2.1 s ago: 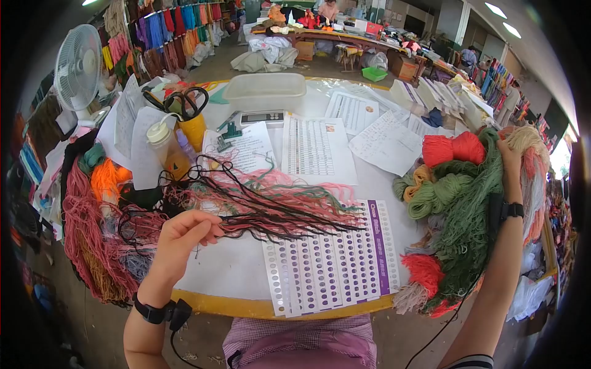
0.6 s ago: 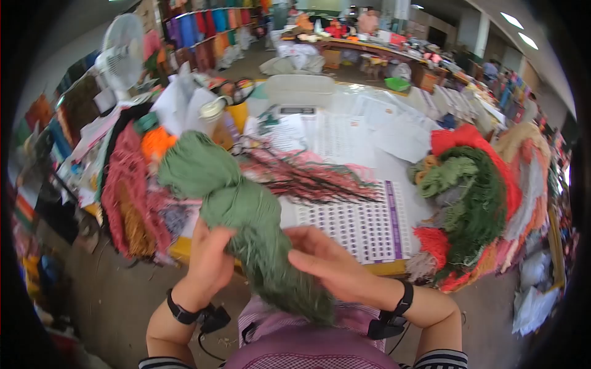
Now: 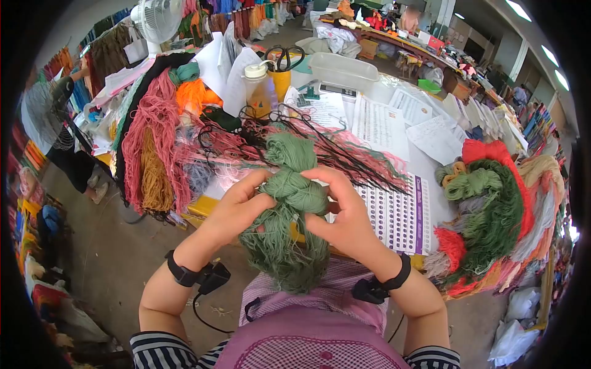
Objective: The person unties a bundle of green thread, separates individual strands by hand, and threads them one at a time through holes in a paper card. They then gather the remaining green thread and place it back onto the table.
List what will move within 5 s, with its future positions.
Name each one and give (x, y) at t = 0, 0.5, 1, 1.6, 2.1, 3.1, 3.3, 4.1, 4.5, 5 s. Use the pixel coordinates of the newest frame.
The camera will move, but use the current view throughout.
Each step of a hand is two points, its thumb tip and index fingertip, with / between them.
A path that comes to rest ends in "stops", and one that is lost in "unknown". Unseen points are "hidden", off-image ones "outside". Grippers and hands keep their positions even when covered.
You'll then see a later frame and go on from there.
sage green thread bundle: (290, 210) (287, 223) (248, 238) (263, 250) (207, 222) (240, 208) (233, 196) (293, 234) (308, 204) (322, 202)
left hand: (273, 201)/(283, 183) (249, 247)/(256, 227) (176, 242)/(192, 236) (216, 237)/(218, 245) (156, 146)/(176, 126) (251, 209)/(273, 151) (232, 181)/(225, 144) (284, 182)/(316, 192) (341, 187)/(349, 189) (352, 185)/(360, 187)
right hand: (311, 214)/(307, 179) (329, 211)/(329, 201) (300, 233)/(296, 212) (272, 192)/(265, 215) (273, 263)/(285, 247) (275, 242)/(278, 224) (294, 219)/(307, 203) (311, 219)/(302, 224) (362, 202)/(349, 204) (365, 202)/(356, 201)

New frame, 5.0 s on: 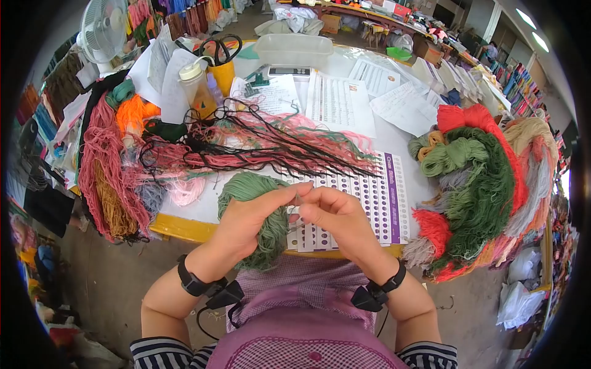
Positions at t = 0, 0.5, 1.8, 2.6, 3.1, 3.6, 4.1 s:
sage green thread bundle: (257, 214) (250, 220) (186, 230) (166, 236) (243, 217) (224, 200) (275, 224)
green thread strand: (297, 199) (288, 193) (310, 178) (410, 192) (376, 197) (369, 175) (406, 167)
left hand: (288, 189)/(302, 187) (259, 176)/(294, 187) (115, 204)/(114, 214) (167, 209)/(189, 200) (288, 220)/(292, 207) (266, 185)/(273, 179) (317, 246)/(328, 215)
right hand: (308, 206)/(299, 204) (287, 206)/(280, 201) (412, 143)/(410, 144) (479, 138)/(480, 144) (311, 255)/(314, 252) (344, 220)/(345, 222) (397, 122)/(399, 121)

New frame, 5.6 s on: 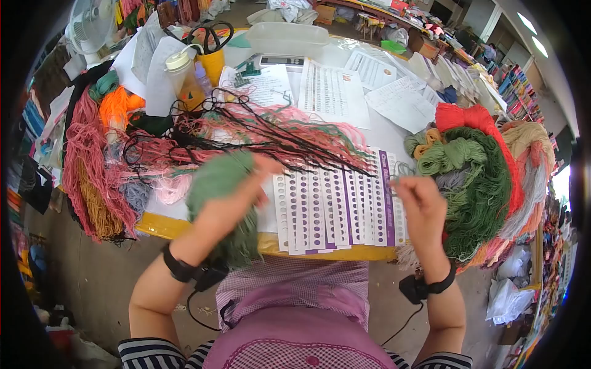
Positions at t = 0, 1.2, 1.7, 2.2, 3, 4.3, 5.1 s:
sage green thread bundle: (226, 203) (223, 205) (229, 201) (153, 201) (166, 206) (231, 210) (230, 212)
green thread strand: (402, 172) (363, 197) (351, 186) (216, 154) (195, 149) stops
left hand: (274, 176)/(280, 174) (256, 168)/(259, 169) (269, 167)/(280, 166) (148, 120)/(147, 132) (164, 138)/(185, 145) (274, 199)/(285, 192) (272, 196)/(281, 189)
right hand: (387, 196)/(390, 185) (282, 184)/(291, 171) (278, 189)/(292, 158) (278, 190)/(294, 165) (293, 254)/(290, 218) (299, 210)/(293, 208) (295, 209)/(292, 203)

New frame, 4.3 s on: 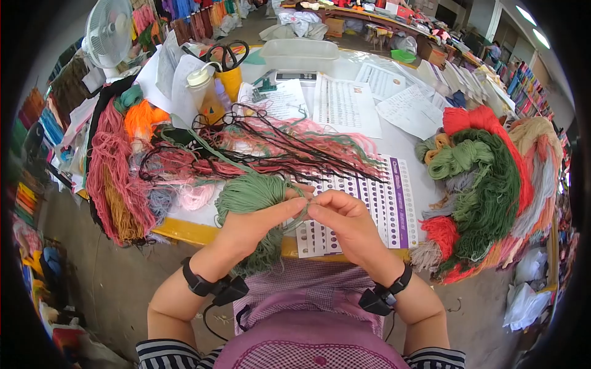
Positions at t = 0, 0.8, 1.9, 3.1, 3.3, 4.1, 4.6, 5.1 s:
sage green thread bundle: (253, 210) (252, 213) (193, 245) (266, 215) (268, 213) (257, 207) (176, 198) (260, 216)
green thread strand: (303, 210) (303, 207) (357, 176) (383, 199) (387, 198) (373, 203) (251, 157) (259, 159)
left hand: (291, 199)/(302, 194) (290, 197)/(298, 191) (104, 231)/(105, 240) (302, 182)/(304, 189) (306, 179)/(307, 185) (299, 182)/(295, 181) (181, 115)/(183, 119) (253, 152)/(297, 162)
right hand: (315, 210)/(309, 208) (311, 209)/(308, 204) (496, 116)/(498, 120) (313, 194)/(316, 188) (314, 195)/(319, 187) (309, 200)/(324, 174) (311, 203)/(322, 181) (294, 196)/(288, 199)

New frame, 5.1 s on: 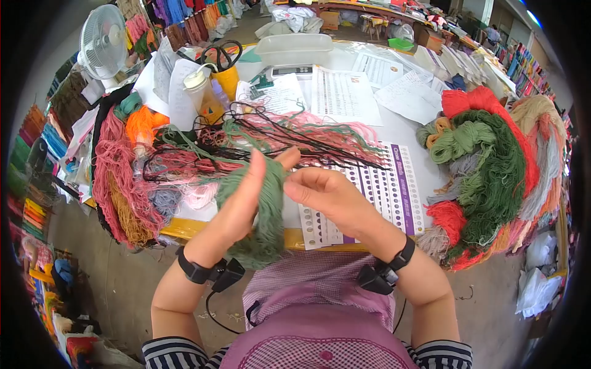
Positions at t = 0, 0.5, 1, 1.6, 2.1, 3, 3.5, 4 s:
sage green thread bundle: (259, 208) (252, 208) (250, 208) (246, 207) (206, 249) (231, 192) (243, 188) (266, 203)
white and purple punched paper cards: (365, 192) (365, 192) (365, 192) (365, 192) (365, 192) (365, 192) (365, 192) (352, 197)
green thread strand: hidden (301, 202) (299, 200) (293, 196) (357, 196) (412, 192) (393, 192) (406, 190)
left hand: (247, 145)/(293, 152) (292, 186)/(305, 183) (289, 187)/(298, 180) (279, 184)/(296, 183) (116, 212)/(119, 213) (274, 172)/(274, 163) (274, 168)/(272, 161) (313, 175)/(316, 178)
right hand: (291, 185)/(286, 190) (313, 196)/(304, 197) (307, 192)/(300, 191) (309, 197)/(304, 192) (454, 138)/(454, 140) (342, 199)/(339, 191) (325, 212)/(327, 208) (335, 177)/(336, 177)

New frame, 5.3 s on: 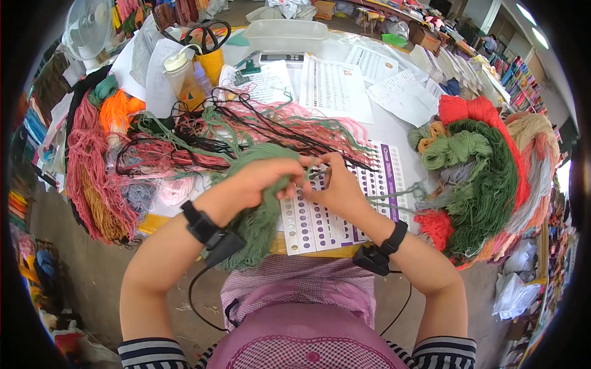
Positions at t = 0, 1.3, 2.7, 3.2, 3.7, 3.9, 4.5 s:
sage green thread bundle: (254, 203) (239, 213) (245, 223) (244, 224) (237, 217) (236, 219) (196, 228)
white and purple punched paper cards: (344, 200) (370, 224) stops
green thread strand: (388, 196) (192, 147) stops
green thread strand: hidden hidden (299, 179) (302, 183) (299, 193) (300, 193) (358, 171)
left hand: (301, 171)/(309, 173) (228, 138)/(286, 149) (251, 154)/(298, 163) (256, 161)/(301, 167) (271, 189)/(287, 185) (274, 188)/(288, 184) (83, 203)/(85, 205)
right hand: (309, 193)/(321, 169) (282, 190)/(272, 192) (309, 193)/(301, 187) (298, 197)/(286, 193) (295, 207)/(288, 203) (295, 207)/(290, 203) (486, 138)/(486, 141)

